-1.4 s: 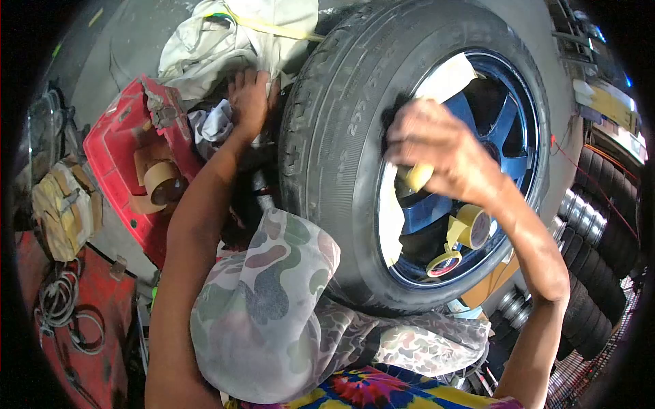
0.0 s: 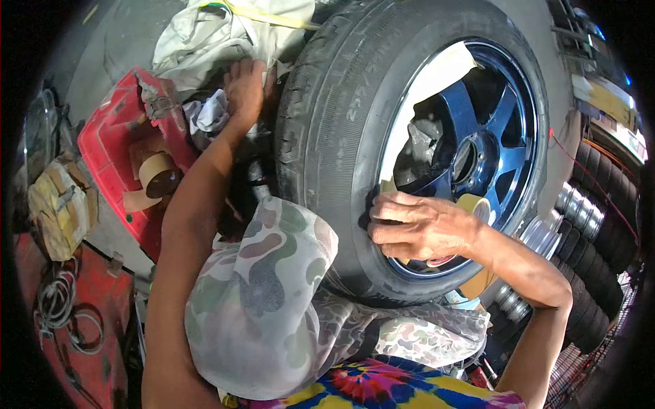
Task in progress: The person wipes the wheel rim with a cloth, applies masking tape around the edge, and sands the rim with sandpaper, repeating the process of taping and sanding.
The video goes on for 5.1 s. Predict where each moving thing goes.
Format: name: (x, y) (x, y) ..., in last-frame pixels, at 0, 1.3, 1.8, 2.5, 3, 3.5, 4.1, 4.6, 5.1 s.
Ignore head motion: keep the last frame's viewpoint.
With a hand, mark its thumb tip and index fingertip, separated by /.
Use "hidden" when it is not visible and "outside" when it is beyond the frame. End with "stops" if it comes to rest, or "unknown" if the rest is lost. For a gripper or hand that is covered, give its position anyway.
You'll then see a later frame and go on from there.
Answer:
folded dark sandpaper with yellow backing: (387, 194) (437, 96) (426, 120) (432, 163) (417, 118) (412, 119) (424, 112) (420, 115) (456, 95)
left hand: (272, 69)/(261, 65) (309, 61)/(304, 51) (391, 105)/(416, 81) (375, 140)/(406, 114) (400, 99)/(425, 84) (290, 1)/(290, 10) (280, 50)/(272, 47) stops
right hand: (406, 246)/(392, 236) (409, 82)/(421, 90) (400, 109)/(413, 118) (421, 149)/(429, 156) (408, 131)/(425, 114) (403, 128)/(425, 96) (419, 125)/(427, 84) (426, 128)/(425, 91) (448, 109)/(454, 86)

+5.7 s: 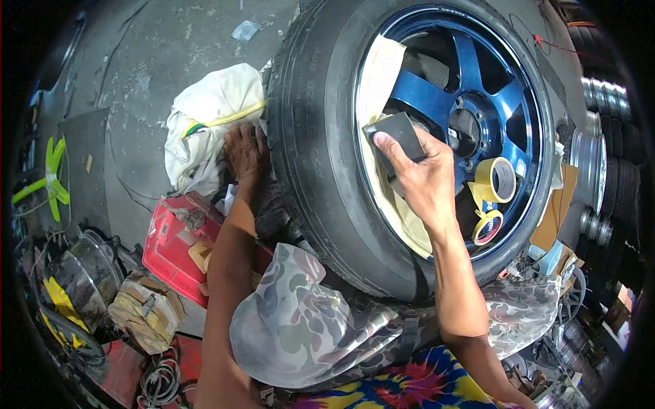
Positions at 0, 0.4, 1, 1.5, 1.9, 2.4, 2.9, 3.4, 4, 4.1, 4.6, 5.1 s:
folded dark sandpaper with yellow backing: (395, 140) (387, 139) (382, 125) (384, 109) (383, 114) (384, 113) (407, 164) (431, 163) (436, 164) (429, 171) (397, 151) (380, 122)
left hand: (259, 127)/(251, 128) (259, 127)/(250, 128) (260, 127)/(252, 127) (261, 128)/(252, 128) (261, 127)/(252, 129) (260, 127)/(253, 128) (259, 123)/(249, 126) (357, 174)/(361, 136) (360, 181)/(361, 133) (359, 173)/(360, 127) (356, 179)/(359, 145) (253, 117)/(256, 122)
right hand: (377, 138)/(380, 133) (366, 128)/(369, 128) (365, 109)/(369, 115) (364, 101)/(370, 112) (364, 99)/(371, 106) (361, 95)/(368, 99) (388, 153)/(391, 149) (416, 165)/(422, 146) (418, 167)/(432, 164) (416, 168)/(437, 171) (391, 160)/(403, 146) (362, 139)/(364, 113)

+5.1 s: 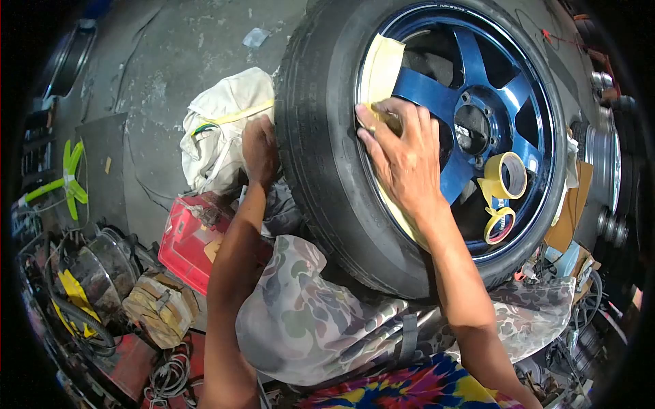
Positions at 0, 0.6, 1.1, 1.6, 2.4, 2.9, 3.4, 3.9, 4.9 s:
folded dark sandpaper with yellow backing: (382, 118) (372, 103) (365, 101) (364, 91) (372, 120) (375, 104) (401, 211) (393, 206) (388, 198)
left hand: (265, 119)/(269, 124) (278, 135)/(270, 132) (278, 133)/(271, 134) (278, 134)/(270, 135) (276, 137)/(270, 133) (275, 138)/(271, 134) (277, 138)/(271, 134) (277, 137)/(271, 135) (281, 133)/(272, 135)
right hand: (365, 135)/(365, 110) (371, 128)/(361, 106) (367, 116)/(359, 96) (365, 106)/(360, 89) (365, 124)/(365, 122) (370, 106)/(373, 113) (395, 214)/(391, 209) (389, 220)/(385, 203) (387, 212)/(386, 200)

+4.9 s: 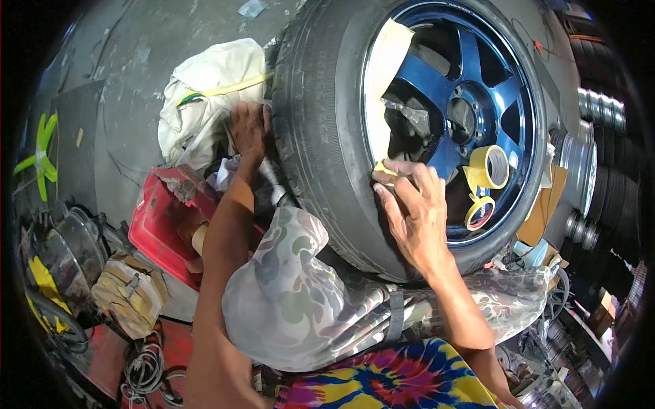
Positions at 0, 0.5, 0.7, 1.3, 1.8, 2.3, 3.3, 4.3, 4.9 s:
folded dark sandpaper with yellow backing: (386, 175) (398, 186) (393, 182) (387, 165) (413, 98) (556, 261) (550, 285) (526, 268) (427, 226)
left hand: (268, 106)/(257, 107) (267, 105)/(257, 109) (267, 106)/(257, 108) (266, 106)/(256, 108) (254, 97)/(250, 98) (367, 104)/(374, 61) (413, 227)/(382, 190) (407, 236)/(390, 191) (417, 273)/(402, 229)
right hand: (384, 189)/(384, 176) (384, 182)/(393, 174) (377, 172)/(387, 166) (370, 150)/(385, 146) (420, 46)/(428, 53) (553, 256)/(557, 255) (550, 285)/(555, 279) (520, 265)/(534, 266) (425, 225)/(428, 213)

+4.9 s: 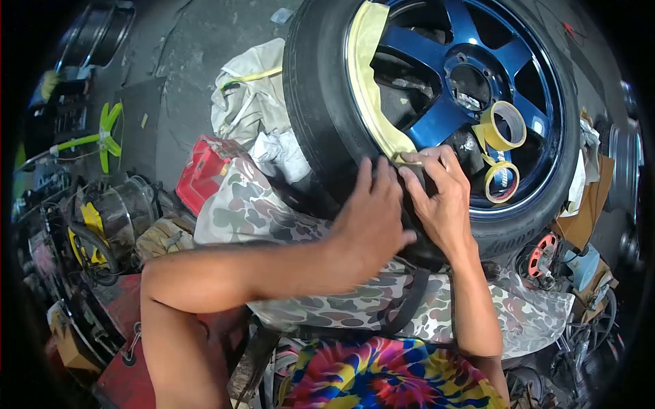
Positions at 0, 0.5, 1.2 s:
folded dark sandpaper with yellow backing: (411, 171) (384, 153) (377, 147)
left hand: (409, 230)/(392, 179) (370, 294)/(376, 257) (362, 292)/(360, 262)
right hand: (409, 170)/(410, 156) (387, 165)/(378, 143) (382, 156)/(369, 131)

